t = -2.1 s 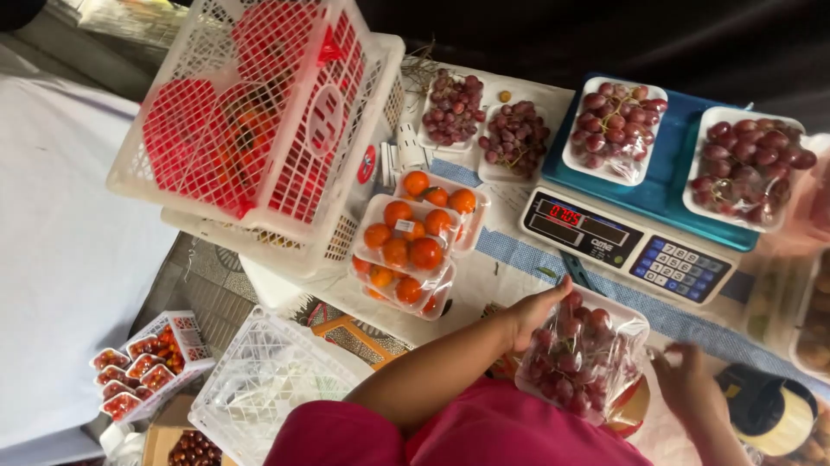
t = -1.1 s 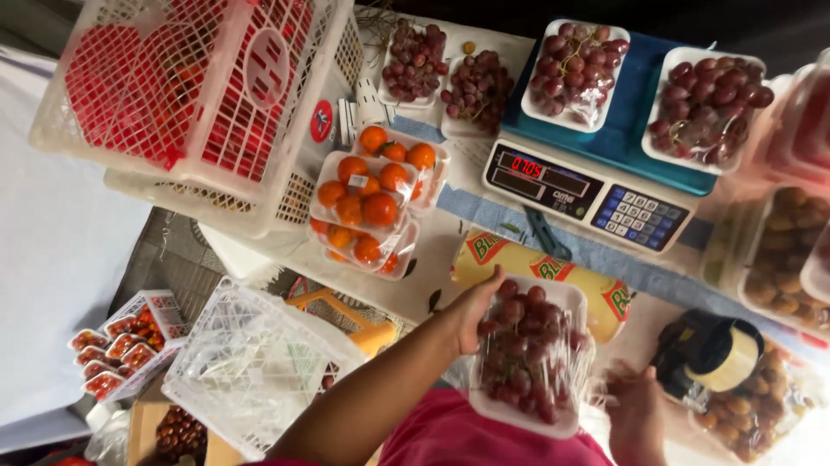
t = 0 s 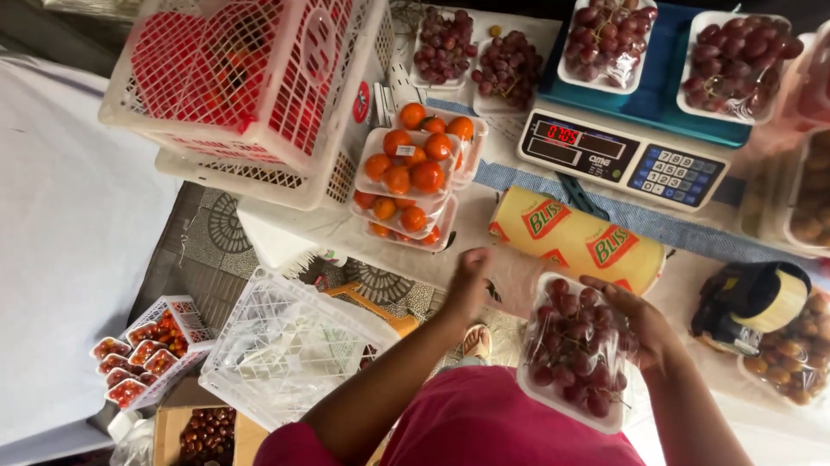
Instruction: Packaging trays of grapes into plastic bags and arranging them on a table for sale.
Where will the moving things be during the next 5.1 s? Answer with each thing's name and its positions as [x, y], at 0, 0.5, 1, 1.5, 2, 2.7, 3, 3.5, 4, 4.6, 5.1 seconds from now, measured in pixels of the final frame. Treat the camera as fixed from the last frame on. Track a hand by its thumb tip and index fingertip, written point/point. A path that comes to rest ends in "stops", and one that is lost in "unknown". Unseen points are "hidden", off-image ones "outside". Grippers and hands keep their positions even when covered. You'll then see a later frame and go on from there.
film-wrapped tray of red grapes: [577, 351] [573, 349] [570, 339] [557, 343] [556, 347] [549, 345] [543, 341] [542, 338] [525, 323] [530, 328] [580, 331]
dark teal box cutter: [580, 197] [580, 197] [580, 197] [547, 196] [661, 250] [619, 282] [670, 322] [596, 330] [592, 323] [646, 305] [702, 287]
left hand: [489, 249]/[483, 250] [568, 258]/[575, 292] [565, 275]/[581, 279] [562, 291]/[569, 291] [560, 268]/[574, 274] [569, 267]/[573, 277] [556, 260]/[565, 272] [558, 269]/[564, 288] [547, 249]/[551, 280] [555, 246]/[561, 268] [546, 240]/[571, 257]
right hand: [602, 289]/[582, 278] [606, 280]/[584, 274] [618, 210]/[610, 211] [574, 209]/[572, 205] [684, 277]/[672, 245] [645, 296]/[650, 287] [698, 311]/[694, 318] [581, 335]/[583, 331] [630, 310]/[624, 306] [550, 312]/[544, 306] [671, 292]/[688, 277]

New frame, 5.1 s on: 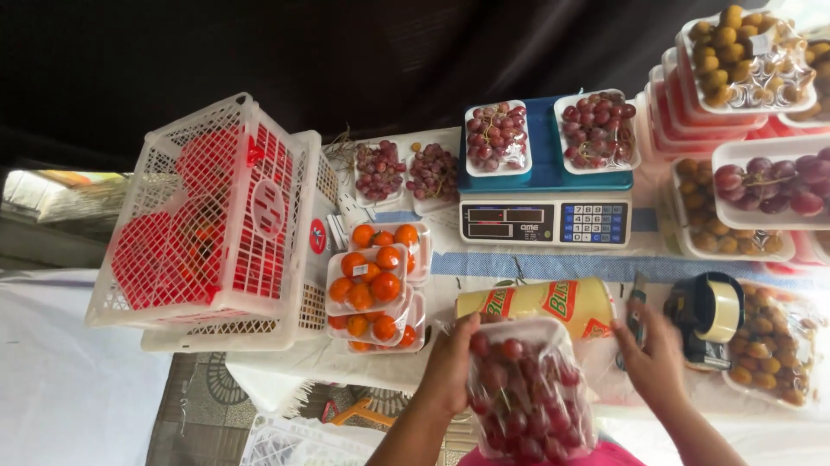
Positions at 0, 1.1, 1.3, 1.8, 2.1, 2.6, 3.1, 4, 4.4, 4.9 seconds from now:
film-wrapped tray of red grapes: [529, 391] [513, 380] [512, 379] [505, 379] [513, 384] [516, 392] [524, 404] [526, 409] [500, 426] [499, 421]
dark teal box cutter: [633, 315] [627, 331] stops
left hand: [474, 315]/[501, 323] [450, 307]/[497, 306] [447, 305]/[490, 303] [442, 308]/[492, 306] [452, 310]/[500, 330] [459, 314]/[501, 313] [462, 326]/[507, 326] [468, 331]/[513, 322] [414, 351]/[453, 358] [413, 351]/[451, 350]
right hand: [615, 325]/[629, 306] [591, 350]/[575, 354] [572, 376]/[568, 367] [603, 360]/[607, 364] [599, 329]/[587, 335] [579, 329]/[577, 333] [595, 314]/[604, 325] [518, 352]/[519, 368] [562, 396]/[541, 435] [565, 412]/[567, 433]

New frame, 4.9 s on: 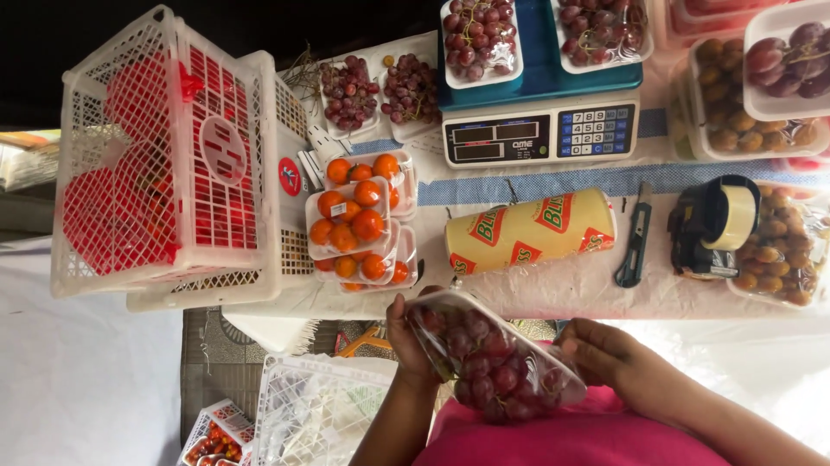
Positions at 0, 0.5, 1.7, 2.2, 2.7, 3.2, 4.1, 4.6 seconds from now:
film-wrapped tray of red grapes: [494, 359] [489, 359] [510, 222] [488, 282] [477, 296] [509, 315] [513, 336] [535, 328]
left hand: [400, 296]/[441, 291] [399, 295]/[448, 288] [414, 272]/[460, 222] [404, 280]/[464, 238] [399, 297]/[465, 254] [414, 302]/[481, 261] [427, 306]/[492, 281] [440, 300]/[505, 282]
right hand: [563, 344]/[566, 363] [524, 372]/[543, 366] [598, 244]/[577, 211] [594, 240]/[579, 241] [578, 230]/[578, 236] [606, 214]/[605, 230] [590, 230]/[585, 238] [551, 261]/[544, 270]

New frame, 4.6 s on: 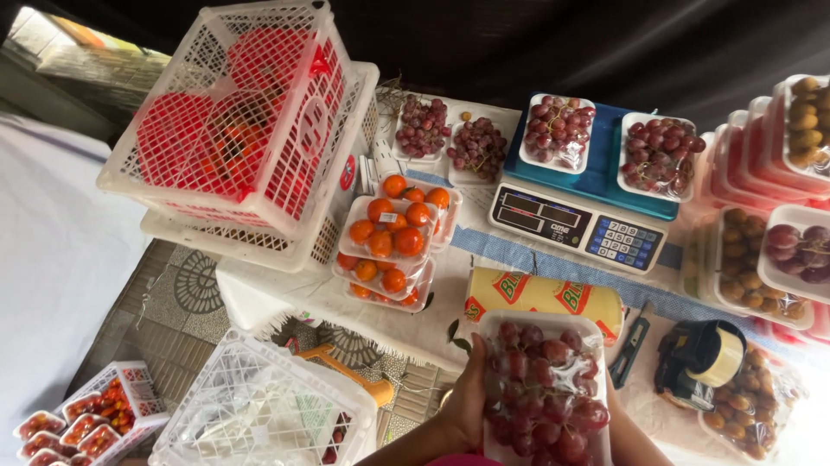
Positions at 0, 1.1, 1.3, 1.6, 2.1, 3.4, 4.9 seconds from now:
film-wrapped tray of red grapes: [545, 392] [470, 347] [467, 351] [463, 356] [504, 340] [591, 282] [629, 131]
left hand: [477, 333]/[536, 340] [422, 303]/[475, 291] [402, 305]/[451, 282] [395, 311]/[443, 292] [439, 309]/[496, 283] [537, 249]/[582, 263] [693, 407]/[694, 391]
right hand: [570, 338]/[562, 344] [548, 377]/[546, 391] [541, 379]/[543, 391] [546, 361]/[541, 382] [533, 392]/[539, 380] [676, 318]/[637, 278] [699, 386]/[692, 394]

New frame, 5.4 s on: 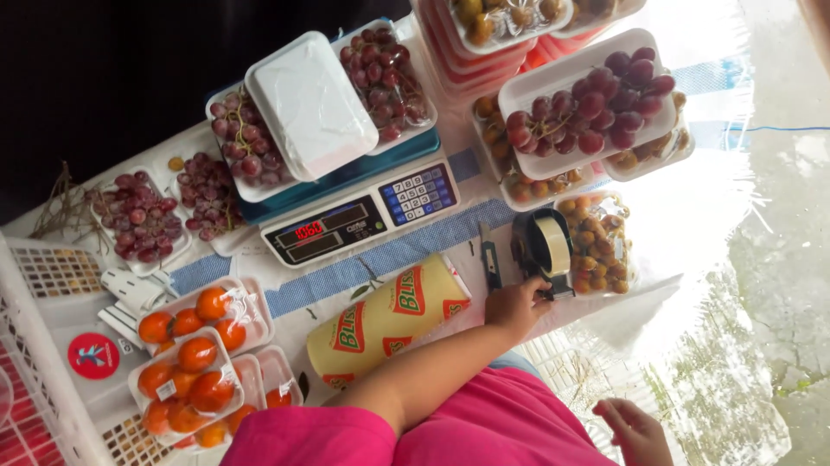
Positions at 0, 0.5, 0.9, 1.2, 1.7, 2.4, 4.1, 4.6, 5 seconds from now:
left hand: [556, 304]/[547, 290] [568, 304]/[557, 312] [557, 327]/[556, 327] [471, 207]/[468, 209] [299, 25]/[301, 33] [306, 44]/[302, 41] [558, 302]/[548, 309] [550, 314]/[537, 315] [451, 227]/[449, 229]

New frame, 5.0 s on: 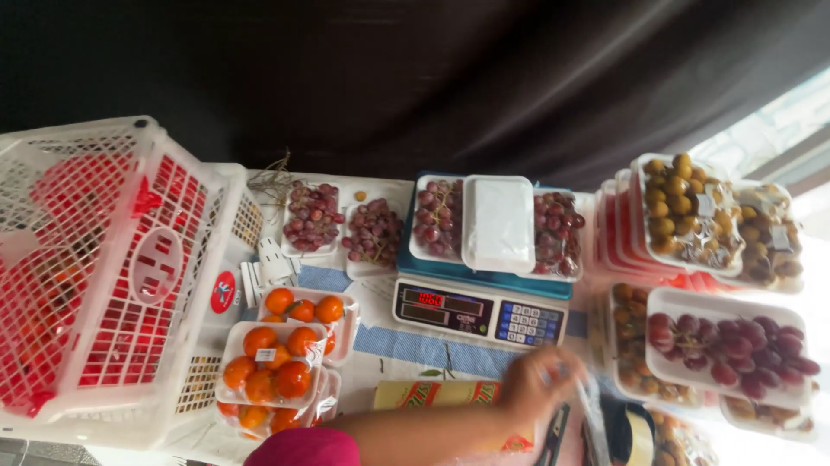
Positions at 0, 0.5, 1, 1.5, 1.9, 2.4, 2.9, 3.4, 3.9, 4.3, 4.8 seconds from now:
film-wrapped tray of red grapes: [498, 224] [498, 224] [498, 224] [498, 224] [502, 226] [525, 183] [504, 207] stops
yellow roll of cling film: [447, 399] [447, 399] [447, 399] [447, 399] [447, 399] [447, 399] [447, 399] [464, 417] [466, 413] [464, 419] [404, 408]
unwrapped white tray of large grapes: [729, 347] [729, 347] [729, 347] [729, 347] [729, 347] [729, 347] [729, 347] [729, 347] [723, 341] [732, 348] [540, 394]
left hand: [580, 376]/[577, 376] [479, 166]/[481, 172] [485, 176]/[484, 183] [491, 183]/[495, 178] [490, 188]/[489, 173] [451, 144]/[463, 130] [400, 303]/[397, 284] [451, 389]/[455, 367] [445, 406]/[449, 379] [424, 409]/[428, 386] [490, 347]/[509, 353]

